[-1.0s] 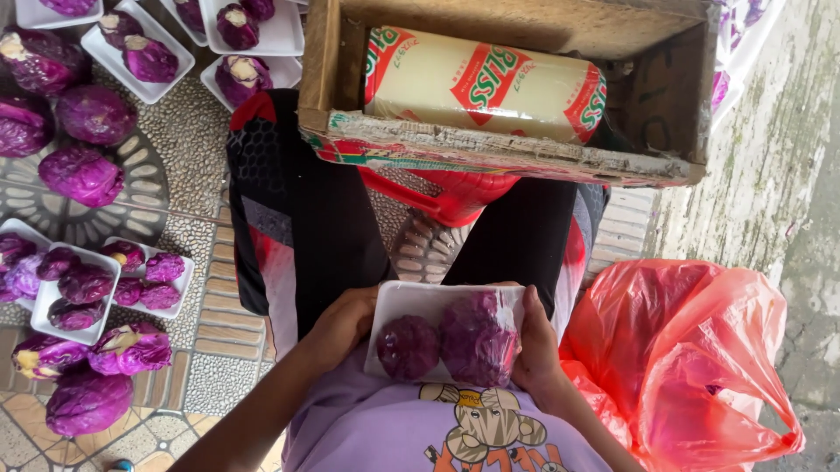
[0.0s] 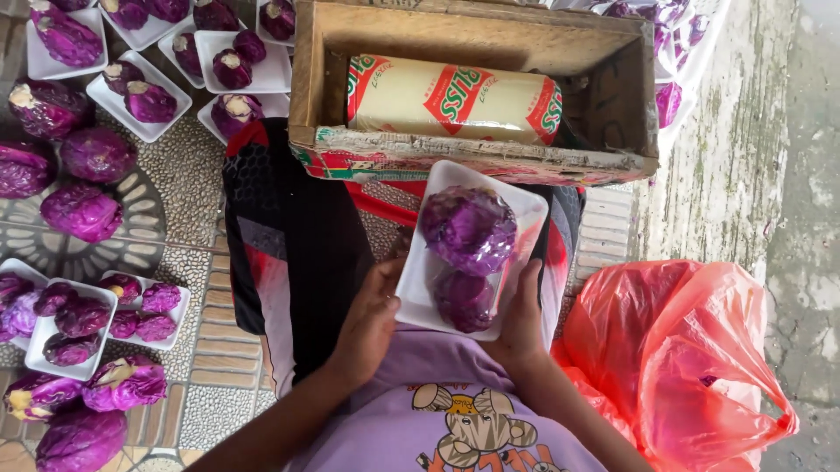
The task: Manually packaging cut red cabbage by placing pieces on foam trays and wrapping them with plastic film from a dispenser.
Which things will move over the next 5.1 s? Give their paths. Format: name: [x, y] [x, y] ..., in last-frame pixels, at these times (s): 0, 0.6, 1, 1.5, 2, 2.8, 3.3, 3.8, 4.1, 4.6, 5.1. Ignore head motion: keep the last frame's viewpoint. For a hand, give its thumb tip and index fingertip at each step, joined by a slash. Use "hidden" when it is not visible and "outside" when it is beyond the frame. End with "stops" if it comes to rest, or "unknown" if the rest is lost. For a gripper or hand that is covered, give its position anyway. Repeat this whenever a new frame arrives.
film-wrapped white foam tray with two red cabbages: [469, 252] [457, 256] [471, 271] [440, 325] [436, 329] [442, 340] [446, 342] [443, 340] [444, 344] stops
left hand: [393, 290]/[407, 259] [379, 264]/[392, 234] [391, 293]/[399, 253] [456, 267]/[452, 263] [455, 272]/[443, 271] [457, 249]/[453, 240] [451, 254]/[444, 270] [432, 264]/[421, 269] [422, 262]/[414, 268] [428, 292]/[418, 300] [428, 307]/[430, 314]
right hand: [544, 255]/[468, 237] [571, 239]/[500, 223] [557, 258]/[505, 244] [521, 281]/[481, 260] [514, 286]/[470, 270] [541, 285]/[481, 294] [482, 268]/[491, 281] [494, 271]/[493, 280] [477, 270]/[488, 278] [463, 297]/[476, 295] [468, 298]/[461, 290]

